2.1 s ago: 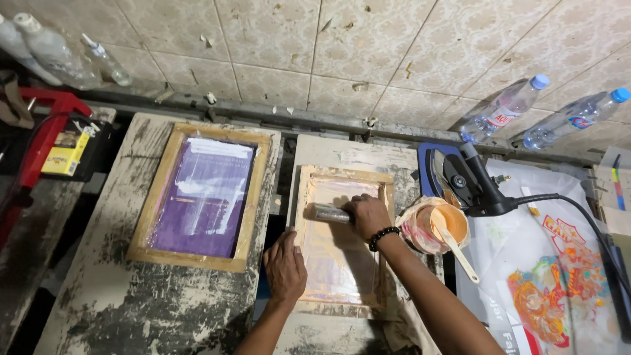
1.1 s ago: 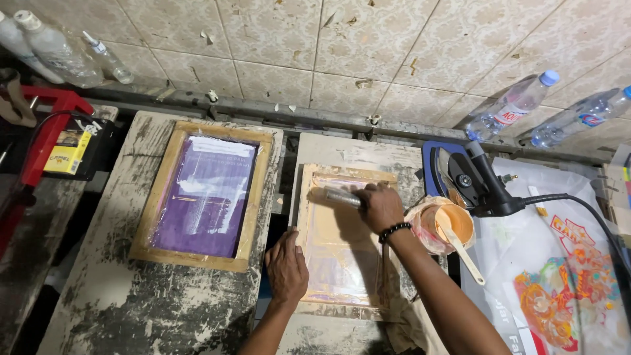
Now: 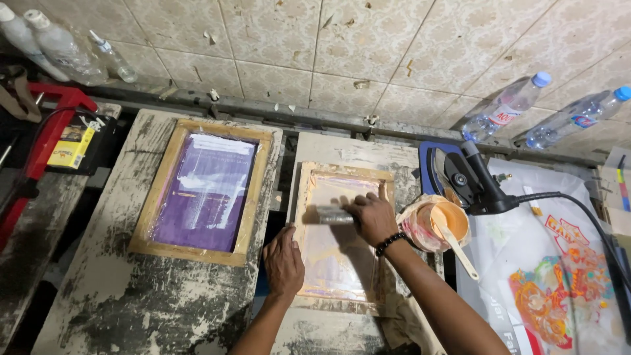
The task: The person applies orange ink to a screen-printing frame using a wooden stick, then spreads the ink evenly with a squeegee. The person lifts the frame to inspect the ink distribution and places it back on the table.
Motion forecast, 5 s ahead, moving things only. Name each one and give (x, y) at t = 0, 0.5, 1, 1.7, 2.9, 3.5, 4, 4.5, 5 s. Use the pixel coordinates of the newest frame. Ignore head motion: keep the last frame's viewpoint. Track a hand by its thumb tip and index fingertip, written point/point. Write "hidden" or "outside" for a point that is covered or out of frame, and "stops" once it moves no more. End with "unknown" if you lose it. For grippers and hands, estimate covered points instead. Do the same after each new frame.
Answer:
metal-handled squeegee: (337, 214) (342, 207) (336, 241) (332, 245) (330, 213) (345, 192) (343, 237) (334, 242) (336, 199)
right hand: (349, 211)/(346, 207) (357, 206)/(351, 200) (351, 244)/(345, 235) (346, 247)/(343, 239) (342, 219)/(340, 214) (360, 201)/(359, 197) (360, 250)/(360, 247) (342, 266)/(344, 261) (352, 201)/(346, 193)

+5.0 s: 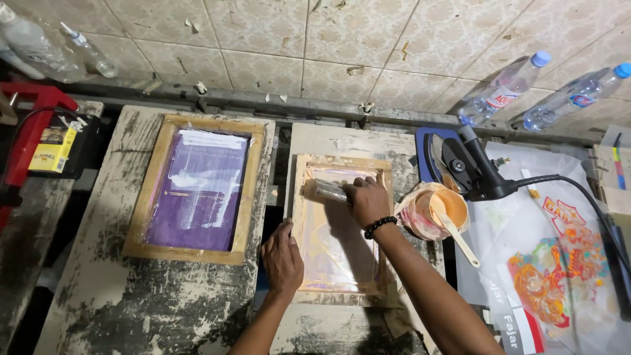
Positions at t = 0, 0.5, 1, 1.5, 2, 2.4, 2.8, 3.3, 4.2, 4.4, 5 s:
metal-handled squeegee: (333, 191) (339, 191) (324, 202) (326, 246) (342, 208) (333, 229) (335, 201) (331, 200) (332, 224) (331, 240) (337, 223)
right hand: (349, 192)/(343, 184) (359, 189)/(348, 188) (336, 199)/(336, 201) (337, 236)/(340, 238) (357, 203)/(353, 206) (352, 228)/(343, 217) (349, 199)/(346, 197) (342, 213)/(342, 194) (350, 225)/(347, 225) (345, 238)/(349, 241) (353, 223)/(348, 217)

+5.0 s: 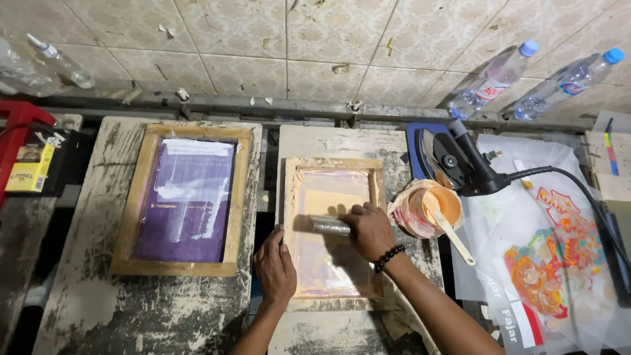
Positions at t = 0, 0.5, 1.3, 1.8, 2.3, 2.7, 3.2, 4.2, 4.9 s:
metal-handled squeegee: (331, 226) (323, 220) (329, 234) (327, 238) (324, 210) (326, 246) (368, 218) (416, 150) (418, 151)
wooden screen frame with orange ink: (333, 232) (336, 231) (335, 231) (335, 230) (335, 233) (334, 237) (333, 233) (361, 203) (363, 200)
left hand: (282, 247)/(283, 230) (282, 245)/(285, 230) (282, 246)/(284, 231) (283, 246)/(285, 231) (283, 246)/(285, 231) (286, 255)/(282, 236) (305, 313)/(304, 292) (303, 235)/(302, 225) (306, 224)/(304, 216)
right hand: (347, 225)/(341, 219) (341, 224)/(334, 209) (344, 229)/(342, 233) (348, 233)/(336, 229) (339, 207)/(334, 206) (343, 246)/(340, 249) (365, 228)/(387, 209) (406, 163)/(419, 154) (421, 142)/(421, 144)

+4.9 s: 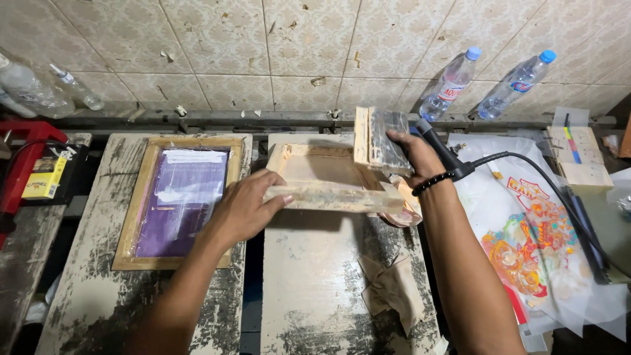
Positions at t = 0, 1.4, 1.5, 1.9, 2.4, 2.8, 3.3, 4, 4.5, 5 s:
metal-handled squeegee: (382, 140) (348, 238) (348, 239) (350, 241) (353, 239) (354, 238) (372, 166) (352, 207) (346, 223) (348, 228)
wooden screen frame with orange ink: (332, 178) (317, 226) (318, 226) (318, 226) (320, 226) (320, 228) (331, 152) (320, 193) (317, 208) (318, 213)
left hand: (283, 200)/(282, 196) (282, 257)/(266, 240) (282, 254)/(265, 239) (284, 256)/(270, 244) (284, 252)/(271, 241) (282, 250)/(271, 241) (288, 175)/(272, 169) (283, 218)/(271, 211) (273, 229)/(266, 224) (275, 237)/(269, 231)
right hand: (381, 130)/(385, 135) (348, 233)/(373, 239) (348, 237)/(374, 245) (354, 241)/(376, 237) (360, 238)/(380, 235) (361, 237)/(386, 238) (370, 166)/(385, 176) (357, 208)/(367, 219) (351, 223)/(366, 238) (354, 229)/(367, 243)

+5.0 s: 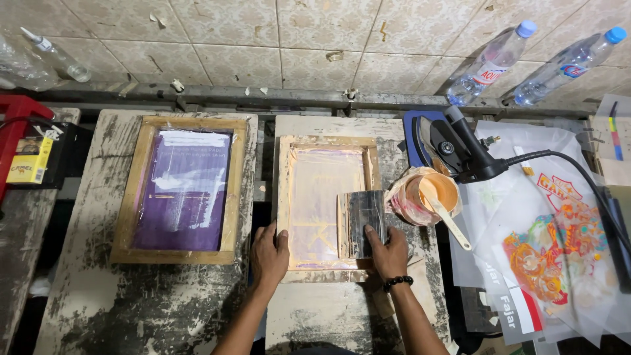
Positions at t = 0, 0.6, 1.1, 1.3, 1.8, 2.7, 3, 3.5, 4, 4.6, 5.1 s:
metal-handled squeegee: (361, 224) (362, 226) (363, 228) (361, 228) (360, 214) (367, 230) (368, 235) (363, 239) (298, 246) (198, 258) (193, 263)
left hand: (282, 232)/(275, 223) (286, 234)/(278, 225) (284, 237)/(276, 223) (286, 239)/(276, 224) (283, 238)/(277, 225) (287, 255)/(275, 240) (287, 257)/(276, 241) (287, 258)/(275, 240) (265, 269)/(261, 254) (230, 305)/(235, 312) (230, 308)/(236, 318)
right hand: (368, 227)/(381, 241) (371, 232)/(383, 245) (372, 234)/(388, 229) (371, 233)/(387, 237) (371, 215)/(393, 209) (375, 227)/(391, 216) (375, 230)/(383, 222) (374, 234)/(391, 224) (328, 246)/(340, 235) (232, 253)/(250, 252) (228, 257)/(252, 253)

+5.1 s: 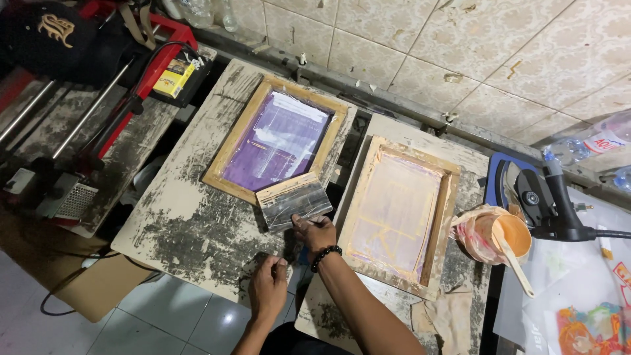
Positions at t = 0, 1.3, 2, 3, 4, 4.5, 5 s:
metal-handled squeegee: (294, 202) (341, 207) stops
wooden screen frame with orange ink: (399, 216) (415, 205) (464, 129) (467, 115) stops
left hand: (282, 261)/(283, 272) (362, 239)/(357, 224) (431, 93)/(435, 68) (427, 92)/(439, 85) (431, 94)/(435, 84) (435, 88)/(431, 87) (430, 96)/(423, 96)
right hand: (294, 217)/(315, 222) (487, 269)/(488, 260) (547, 176)/(595, 136) (556, 144)/(599, 105) stops

